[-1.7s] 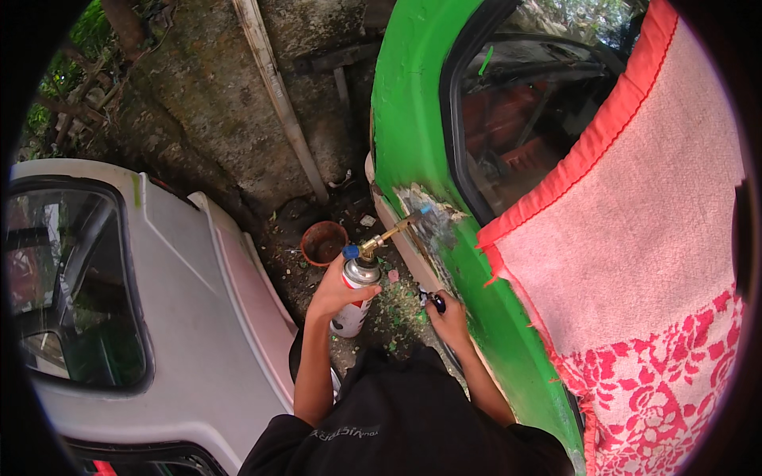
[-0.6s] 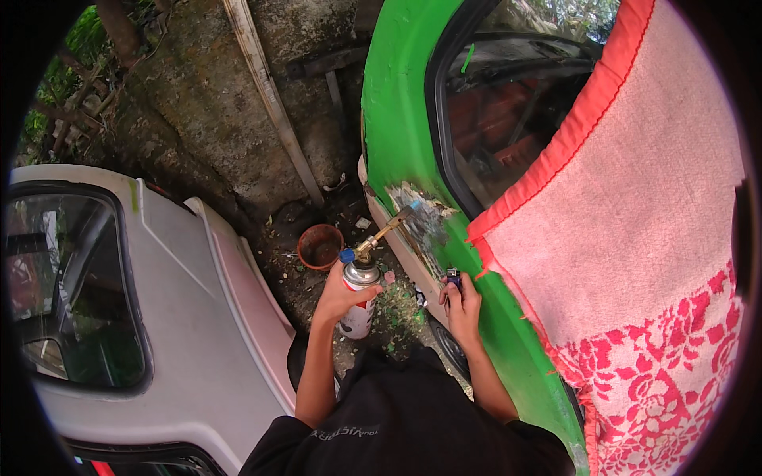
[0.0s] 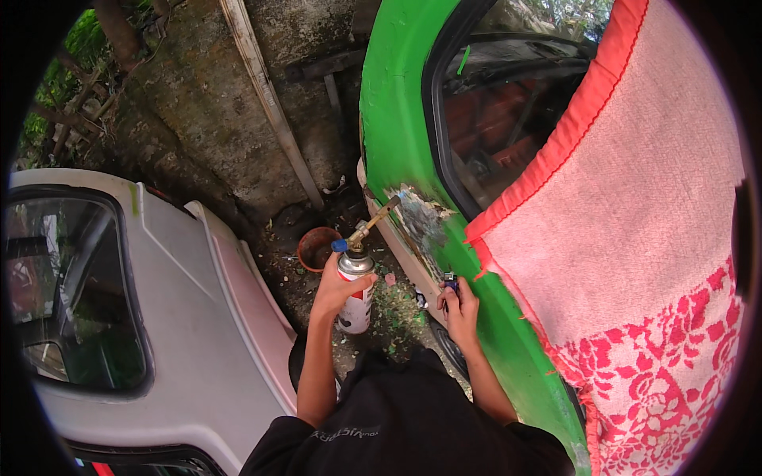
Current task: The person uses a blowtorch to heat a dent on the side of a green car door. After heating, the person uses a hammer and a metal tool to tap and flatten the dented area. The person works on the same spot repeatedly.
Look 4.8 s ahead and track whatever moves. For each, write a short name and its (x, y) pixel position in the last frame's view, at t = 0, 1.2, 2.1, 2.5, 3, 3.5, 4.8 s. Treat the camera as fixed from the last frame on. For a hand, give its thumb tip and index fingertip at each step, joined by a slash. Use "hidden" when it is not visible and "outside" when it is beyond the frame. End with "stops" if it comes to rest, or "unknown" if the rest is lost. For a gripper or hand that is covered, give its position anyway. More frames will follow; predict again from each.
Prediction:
blowtorch with white gas canister: (355, 267) (352, 253) (347, 245) (337, 242) (339, 250) (337, 244) (340, 240)
purple lighter: (450, 284) (439, 281) (432, 280) (433, 273) (425, 272) stops
left hand: (377, 280)/(362, 255) (369, 264)/(353, 238) (363, 258)/(353, 234) (356, 258)/(345, 232) (357, 261)/(344, 238) (356, 256)/(344, 234) (357, 251)/(346, 232)
right hand: (448, 288)/(442, 288) (436, 283)/(431, 284) (428, 282)/(423, 281) (429, 278)/(423, 279) (424, 276)/(416, 280) (426, 273)/(417, 278) (421, 277)/(413, 283)

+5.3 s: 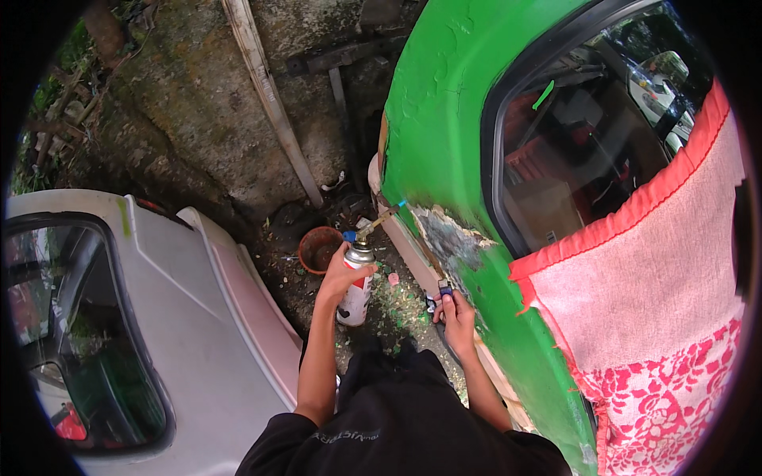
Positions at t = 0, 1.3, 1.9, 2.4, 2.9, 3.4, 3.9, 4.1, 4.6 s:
blowtorch with white gas canister: (358, 257) (363, 264) (368, 276) (371, 276) (372, 282) (367, 287) (366, 285) (367, 285) (376, 295)
purple lighter: (445, 290) (441, 291) (442, 299) (448, 296) (447, 296) (447, 296) (447, 296) (450, 293) (457, 280)
left hand: (377, 269)/(364, 250) (380, 277)/(364, 251) (383, 287)/(373, 264) (384, 288)/(375, 268) (385, 295)/(376, 276) (378, 301)/(371, 284) (379, 301)/(372, 281) (380, 301)/(373, 280) (387, 312)/(383, 285)
right hand: (445, 296)/(436, 300) (442, 296)/(433, 300) (443, 303)/(434, 308) (448, 301)/(439, 306) (448, 301)/(439, 306) (448, 301)/(439, 306) (448, 300)/(439, 305) (450, 297)/(441, 303) (458, 284)/(447, 290)

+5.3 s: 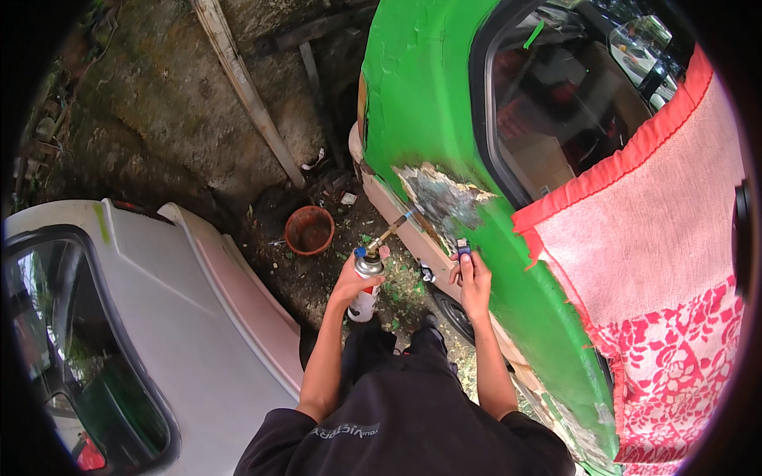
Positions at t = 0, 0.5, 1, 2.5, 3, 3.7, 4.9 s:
blowtorch with white gas canister: (369, 265) (371, 269) (368, 269) (355, 252) (354, 248) (354, 245) (345, 249)
left hand: (383, 281)/(373, 258) (386, 283)/(375, 258) (381, 284)/(373, 257) (371, 265)/(359, 244) (369, 260)/(358, 240) (368, 256)/(357, 236) (359, 261)/(348, 241)

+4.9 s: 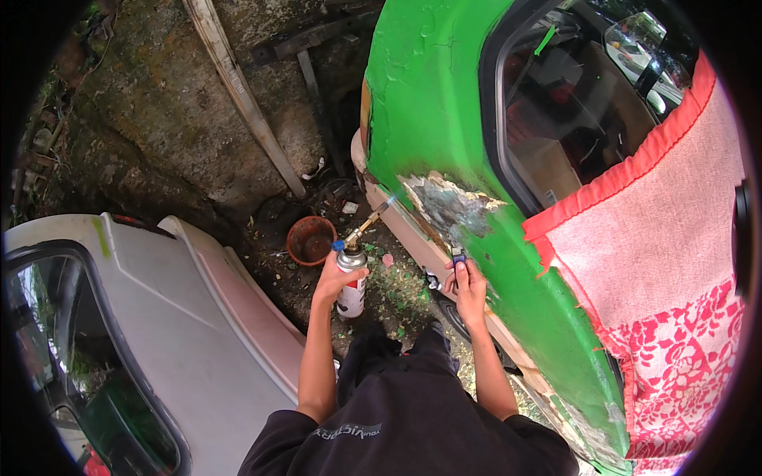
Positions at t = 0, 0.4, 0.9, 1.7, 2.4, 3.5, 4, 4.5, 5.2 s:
blowtorch with white gas canister: (351, 259) (349, 255) (349, 253) (345, 255) (351, 258) (353, 258) (348, 253) (346, 244) (349, 242)
left hand: (366, 272)/(354, 251) (365, 267)/(354, 249) (365, 264)/(353, 245) (361, 267)/(349, 246) (366, 269)/(357, 251) (372, 274)/(357, 249) (368, 266)/(352, 242) (364, 256)/(349, 229) (368, 256)/(354, 230)

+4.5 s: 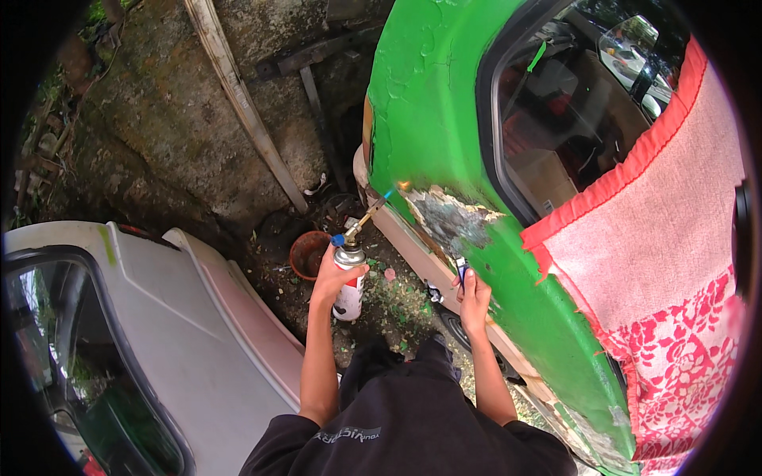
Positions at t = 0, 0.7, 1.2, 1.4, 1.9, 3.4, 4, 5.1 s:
blowtorch with white gas canister: (349, 257) (352, 255) (358, 262) (361, 266) (364, 265) (373, 276) (366, 282) (367, 279)
purple lighter: (462, 270) (459, 268) (462, 269) (461, 269) (462, 271) (481, 278) stops
left hand: (367, 269)/(352, 243) (371, 269)/(357, 244) (377, 278)/(361, 252) (380, 281)/(363, 256) (386, 280)/(365, 257) (395, 293)/(374, 265) (386, 298)/(365, 270) (386, 295)/(365, 266)
right hand: (473, 269)/(455, 285) (470, 266)/(452, 282) (472, 268)/(455, 283) (472, 268)/(454, 283) (474, 269)/(456, 285) (491, 277)/(473, 291) stops

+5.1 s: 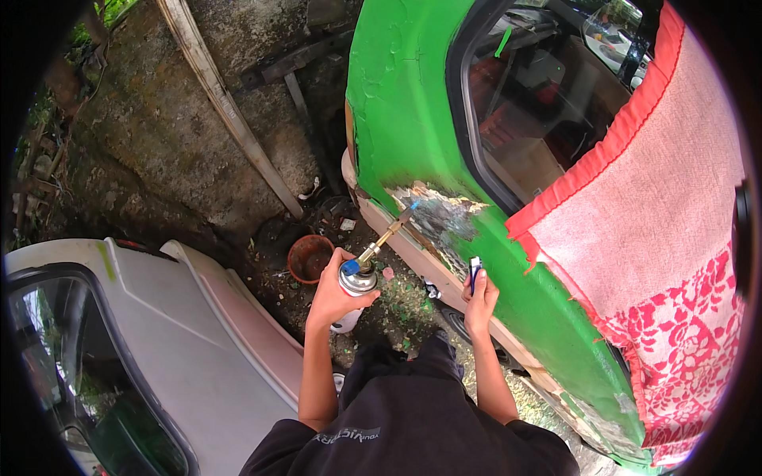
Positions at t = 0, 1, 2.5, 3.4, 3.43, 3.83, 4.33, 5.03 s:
blowtorch with white gas canister: (357, 278) (350, 277) (376, 286) (371, 287) (371, 287) (369, 274) (364, 277) (363, 280)
left hand: (377, 293)/(355, 266) (373, 292)/(351, 264) (403, 296)/(369, 275) (398, 295)/(363, 277) (398, 296)/(363, 278) (398, 286)/(366, 266) (390, 288)/(362, 260) (392, 291)/(360, 269)
right hand: (484, 271)/(466, 286) (485, 271)/(468, 285) (494, 279)/(478, 299) (494, 278)/(478, 298) (494, 279)/(478, 299) (493, 274)/(477, 295) (490, 273)/(475, 292) (488, 270)/(472, 291)

